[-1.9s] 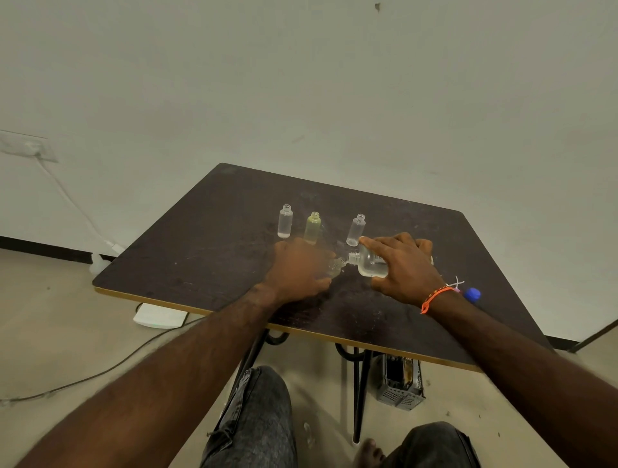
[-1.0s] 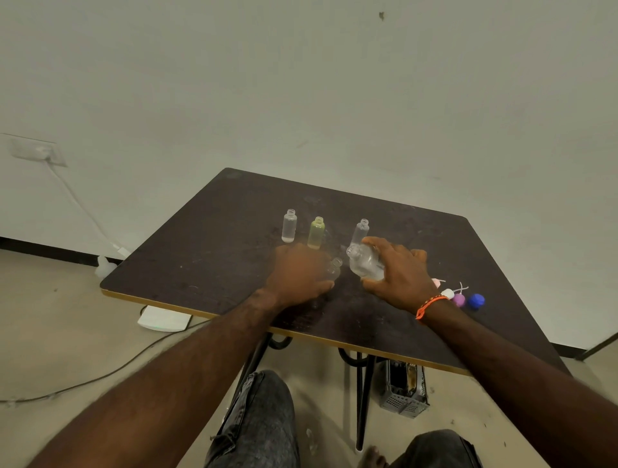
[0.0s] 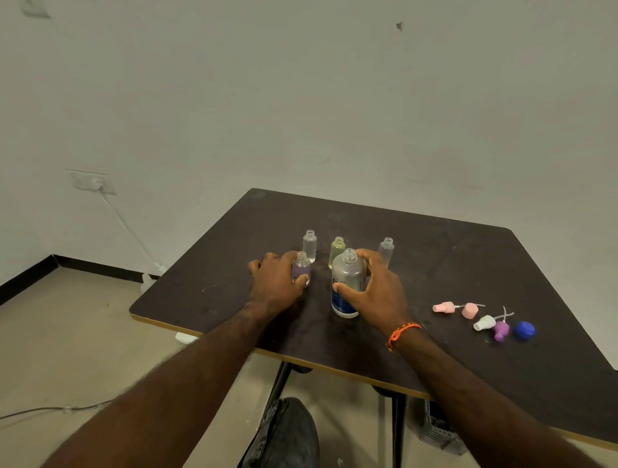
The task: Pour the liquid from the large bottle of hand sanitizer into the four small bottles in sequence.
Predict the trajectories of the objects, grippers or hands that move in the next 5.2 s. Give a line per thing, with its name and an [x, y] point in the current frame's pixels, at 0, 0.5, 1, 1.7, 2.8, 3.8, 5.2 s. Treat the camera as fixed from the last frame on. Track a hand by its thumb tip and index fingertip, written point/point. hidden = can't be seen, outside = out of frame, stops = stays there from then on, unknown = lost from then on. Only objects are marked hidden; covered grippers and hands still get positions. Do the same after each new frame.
large sanitizer bottle with blue label: [348, 285] [352, 284] [388, 295] [419, 301] [419, 305] [421, 293] [434, 295]
small purple bottle: [301, 269] [288, 247] stops
small clear bottle: [385, 253] [385, 253] [385, 253] [385, 253] [372, 298] [367, 297] [373, 299]
left hand: [307, 272]/[296, 250] [291, 250]/[282, 229] [325, 261]/[318, 235] [401, 258]/[380, 235] [377, 305]/[370, 285] [373, 301]/[368, 278] [379, 307]/[375, 280]
right hand: [334, 286]/[356, 253] [341, 286]/[363, 252] [374, 296]/[399, 265] [407, 302]/[434, 272] [407, 300]/[433, 271] [408, 307]/[407, 262] [417, 309]/[408, 263]

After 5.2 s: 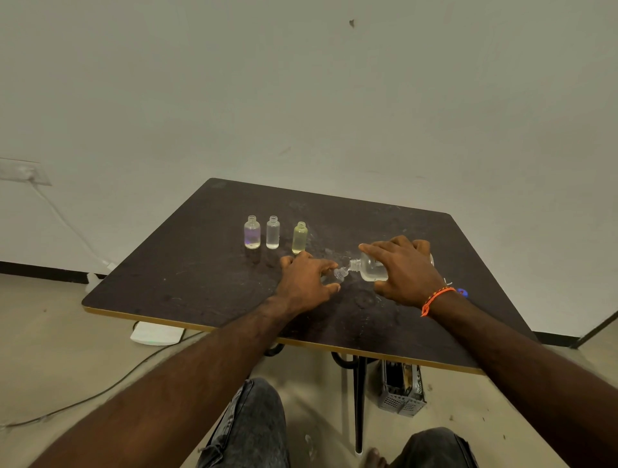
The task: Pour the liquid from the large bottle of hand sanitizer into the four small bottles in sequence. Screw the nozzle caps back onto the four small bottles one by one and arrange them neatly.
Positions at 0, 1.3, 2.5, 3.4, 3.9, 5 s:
large sanitizer bottle with blue label: [386, 267] [386, 264] [367, 277] [402, 240] [411, 240] [411, 239]
left hand: [339, 282]/[335, 259] [340, 282]/[336, 259] [335, 284]/[323, 258] [386, 243]/[393, 211] [392, 248]/[401, 213] [330, 280]/[330, 267]
right hand: [372, 281]/[364, 241] [375, 279]/[364, 240] [357, 278]/[377, 248] [395, 241]/[410, 215] [406, 245]/[430, 220] [335, 282]/[333, 268]

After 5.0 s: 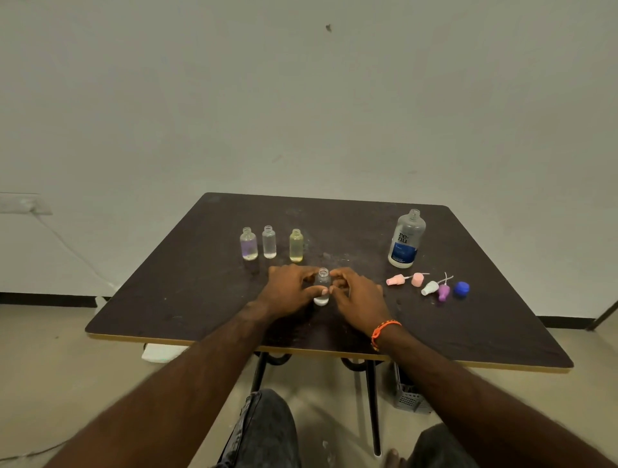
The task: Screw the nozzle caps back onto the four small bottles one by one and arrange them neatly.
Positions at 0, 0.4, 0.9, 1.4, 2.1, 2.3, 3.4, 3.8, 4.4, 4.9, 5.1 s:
small clear bottle: [322, 288] [322, 287] [323, 286] [323, 286] [322, 287] [324, 287] [359, 290] [359, 291] [359, 290] [359, 289] [344, 277]
pink spray nozzle: [396, 281] [396, 281] [385, 281] [349, 233] [333, 243] [330, 260] [363, 267] [363, 267] [362, 267] [362, 265] [347, 256]
left hand: [328, 286]/[327, 273] [326, 283]/[324, 270] [328, 285]/[324, 274] [325, 285]/[321, 269] [325, 285]/[319, 268] [329, 285]/[323, 267] [359, 286]/[355, 285] [358, 287]/[357, 284] [366, 287]/[357, 283] [359, 286]/[355, 274] [347, 274]/[343, 263]
right hand: [333, 287]/[330, 273] [399, 286]/[393, 271] [386, 277]/[384, 274] [345, 234]/[351, 228] [331, 244]/[334, 237] [327, 263]/[329, 255] [346, 273]/[369, 245] [347, 276]/[365, 246] [361, 268]/[367, 249] [354, 269]/[363, 250] [350, 275]/[353, 261]

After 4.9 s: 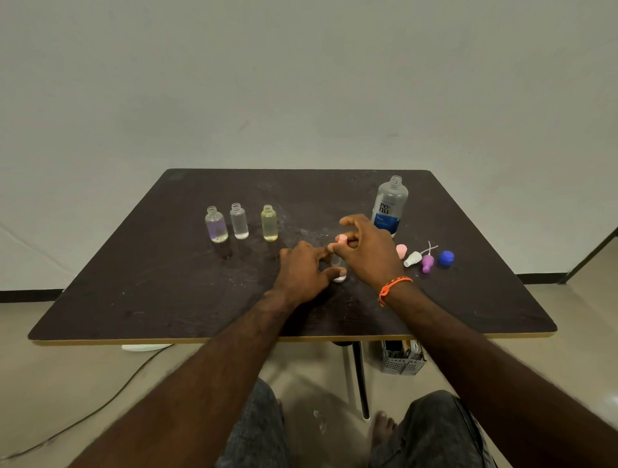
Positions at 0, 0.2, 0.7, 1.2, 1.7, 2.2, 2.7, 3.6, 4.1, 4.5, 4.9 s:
small clear bottle: [339, 267] [323, 255] [312, 225] stops
small yellow bottle: [269, 223] [269, 223] [269, 223] [269, 223] [269, 222] [289, 240] [335, 265] stops
pink spray nozzle: [341, 241] [324, 233] [311, 205] stops
round pink cap: [401, 251] [401, 251] [401, 251] [401, 251] [401, 251] [401, 251] [401, 251] [345, 240] [335, 245] stops
left hand: [339, 264]/[334, 252] [325, 252]/[321, 240] [307, 223]/[304, 225] [298, 236]/[294, 219] [275, 229]/[268, 218] [296, 245]/[293, 236] [338, 272]/[333, 248] [339, 272]/[332, 250] [339, 273]/[334, 255] stops
right hand: [332, 247]/[341, 225] [328, 253]/[331, 237] [313, 223]/[314, 218] [321, 225]/[328, 207] [283, 234]/[280, 209] [303, 244]/[291, 228] [353, 266]/[347, 245] [348, 242]/[341, 229] [335, 245]/[332, 241] [326, 255]/[334, 223] [322, 258]/[336, 219]

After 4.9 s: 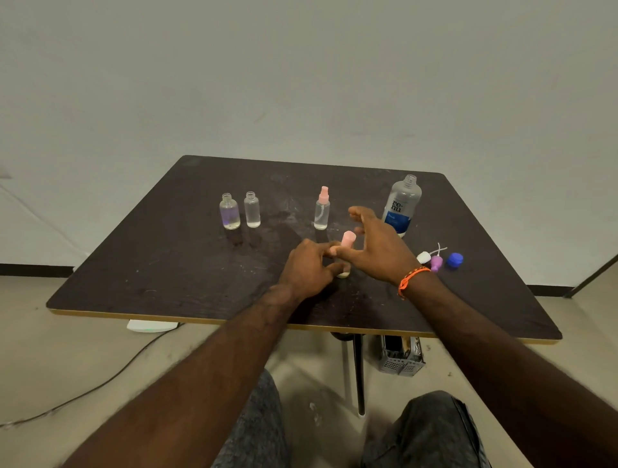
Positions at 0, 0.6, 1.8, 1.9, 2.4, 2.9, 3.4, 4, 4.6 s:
small yellow bottle: [343, 262] [342, 261] [342, 260] [342, 261] [335, 257] [302, 225] [302, 213] stops
small clear bottle: [252, 209] [252, 209] [252, 209] [252, 209] [252, 209] [252, 209] [252, 209] [252, 210] [285, 236]
round pink cap: [348, 238] [348, 240] [348, 239] [348, 239] [339, 236] [303, 205] [303, 194] stops
left hand: [347, 266]/[347, 252] [350, 266]/[345, 250] [349, 265]/[344, 249] [347, 265]/[343, 250] [338, 263]/[336, 249] [305, 227]/[299, 227] [305, 221]/[296, 209] [257, 205]/[240, 199] [289, 233]/[280, 226]
right hand: [333, 250]/[349, 213] [349, 239]/[347, 220] [347, 246]/[352, 220] [347, 245]/[351, 222] [341, 254]/[347, 250] [313, 243]/[313, 223] [312, 236]/[310, 216] [278, 228]/[274, 198] [295, 235]/[289, 229]

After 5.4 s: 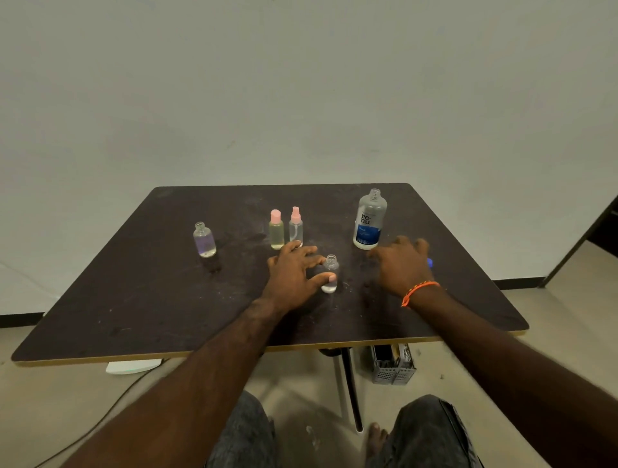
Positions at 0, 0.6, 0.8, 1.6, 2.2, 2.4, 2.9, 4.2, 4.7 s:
white spray nozzle: hidden hidden hidden [338, 233] [332, 251] stops
left hand: [330, 272]/[323, 255] [330, 273]/[322, 255] [330, 273]/[321, 256] [331, 275]/[322, 257] [331, 275]/[324, 254] [330, 275]/[323, 257] [331, 277]/[322, 260] [334, 280]/[326, 268] [329, 280]/[326, 271]
right hand: [376, 266]/[371, 254] [379, 264]/[380, 264] [381, 243]/[377, 243] [341, 230]/[340, 220] [324, 255]/[334, 245] [329, 260]/[327, 237] [337, 254]/[333, 234] [328, 256]/[330, 235] [322, 267]/[336, 242]

